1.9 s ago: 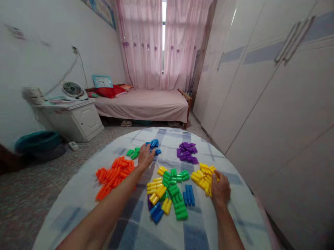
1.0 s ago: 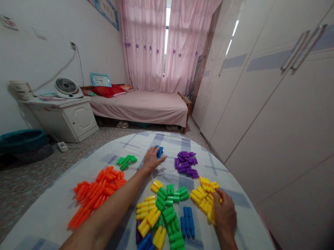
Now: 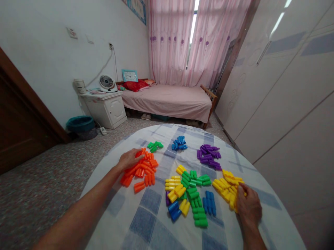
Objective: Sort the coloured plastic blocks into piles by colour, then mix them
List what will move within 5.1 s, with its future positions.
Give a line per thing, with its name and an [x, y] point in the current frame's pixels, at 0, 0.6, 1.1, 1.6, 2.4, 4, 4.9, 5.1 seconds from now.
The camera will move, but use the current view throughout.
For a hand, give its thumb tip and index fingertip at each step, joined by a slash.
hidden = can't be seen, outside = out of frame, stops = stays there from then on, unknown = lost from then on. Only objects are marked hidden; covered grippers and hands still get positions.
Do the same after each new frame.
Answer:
green plastic block: [193, 175] [193, 175] [194, 175] [195, 174] [173, 147] [157, 145] [157, 145] hidden
green plastic block: [186, 176] [186, 176] [186, 176] [186, 176] [186, 176] [186, 176] [188, 173] [169, 151]
left hand: [143, 155]/[142, 151] [158, 158]/[160, 156] [195, 182]/[195, 175] [193, 172]/[193, 170] [173, 149]/[175, 146] unknown

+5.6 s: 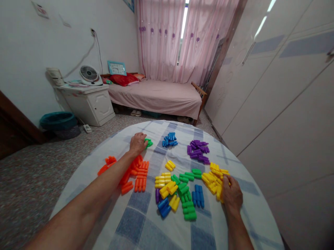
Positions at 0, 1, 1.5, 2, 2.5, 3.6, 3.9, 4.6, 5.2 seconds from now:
green plastic block: [188, 176] [188, 172] [143, 140] [149, 142] [149, 142] hidden hidden hidden hidden
green plastic block: [197, 174] [197, 174] [197, 174] [197, 174] [198, 174] [160, 150] [150, 144] [150, 144] hidden
left hand: [148, 141]/[148, 139] [183, 178]/[185, 171] [144, 142]/[144, 138] [152, 143]/[153, 138] [197, 178]/[199, 173] [155, 148]/[157, 145] [164, 165]/[167, 162] [173, 181]/[174, 171] [162, 170]/[166, 165]
right hand: [226, 177]/[223, 176] [226, 178]/[223, 176] [226, 177]/[224, 177] [226, 177]/[223, 176] [226, 177]/[222, 176] [226, 177]/[222, 176] [226, 177]/[222, 176] [226, 177]/[222, 176] [179, 168]/[179, 160]

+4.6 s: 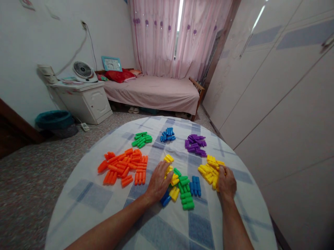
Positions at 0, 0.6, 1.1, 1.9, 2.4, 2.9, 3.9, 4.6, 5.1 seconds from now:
yellow plastic block: [169, 159] [169, 159] [165, 158] [212, 166] [211, 169] hidden hidden hidden hidden
yellow plastic block: [174, 179] [174, 179] [174, 179] [174, 179] [168, 181] [211, 168] [212, 170] [212, 170] hidden
yellow plastic block: [170, 171] [170, 171] [170, 171] [170, 171] [170, 171] [170, 171] [163, 172] [168, 172] [177, 163]
left hand: [171, 173]/[171, 164] [160, 163]/[164, 159] [158, 163]/[162, 158] [158, 163]/[163, 159] stops
right hand: [222, 168]/[218, 167] [177, 161]/[177, 153] [167, 161]/[167, 155] [214, 170]/[213, 164] [176, 183]/[169, 174] [212, 170]/[213, 166] [166, 175]/[163, 169] [179, 171]/[176, 163] [180, 168]/[181, 160]

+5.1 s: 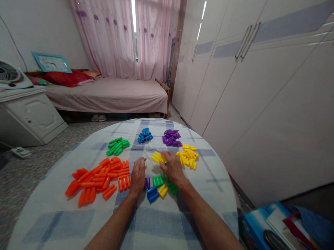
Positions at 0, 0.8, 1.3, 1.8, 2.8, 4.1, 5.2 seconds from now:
yellow plastic block: [159, 158] [181, 158] [175, 158] stops
purple plastic block: [148, 183] [148, 183] [148, 183] [145, 187] [156, 150] [163, 146] [171, 141]
left hand: [142, 162]/[147, 159] [152, 168]/[155, 163] [144, 164]/[148, 162] [148, 179]/[145, 175] [158, 151]/[156, 150] [162, 149]/[162, 143] [169, 153]/[168, 150]
right hand: [162, 161]/[162, 153] [189, 159]/[187, 154] [169, 171]/[167, 166] [176, 167]/[171, 161] [199, 156]/[198, 151] [197, 157]/[197, 153] [197, 157]/[196, 152]

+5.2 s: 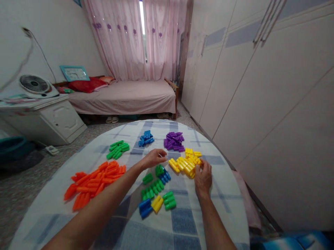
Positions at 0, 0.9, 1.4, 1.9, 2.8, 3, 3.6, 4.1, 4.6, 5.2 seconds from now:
green plastic block: [160, 170] [123, 146] [124, 148] [124, 148] hidden hidden hidden hidden hidden hidden
green plastic block: [148, 178] [148, 178] [148, 180] [147, 180] [128, 153] [124, 148] [124, 148] hidden hidden hidden
long blue plastic block: [165, 176] [165, 176] [165, 176] [165, 176] [165, 176] [165, 176] [167, 175] [168, 181] [168, 174] [147, 135]
left hand: [167, 159]/[167, 155] [121, 148]/[123, 144] [153, 183]/[156, 174] [146, 183]/[153, 176] [135, 151]/[137, 148] [155, 170]/[156, 162] [166, 179]/[169, 168] [165, 180]/[168, 172] [166, 176]/[166, 174] [145, 136]/[145, 134]

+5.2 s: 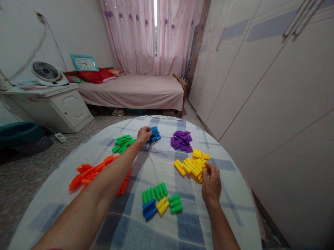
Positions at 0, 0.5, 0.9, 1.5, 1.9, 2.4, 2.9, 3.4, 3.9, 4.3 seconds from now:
blue plastic block: [150, 210] [150, 210] [150, 211] [147, 153] [154, 133] stops
green plastic block: [149, 195] [149, 195] [149, 195] [149, 195] [149, 195] [149, 195] [145, 199] [120, 140] [116, 143] [116, 143]
left hand: [152, 133]/[152, 131] [153, 181]/[155, 174] [146, 219]/[152, 208] [149, 151]/[147, 151] [153, 136]/[153, 133] [153, 193]/[156, 175] [149, 199]/[156, 186] [127, 142]/[128, 137] [135, 144]/[139, 140] [159, 202]/[170, 191]

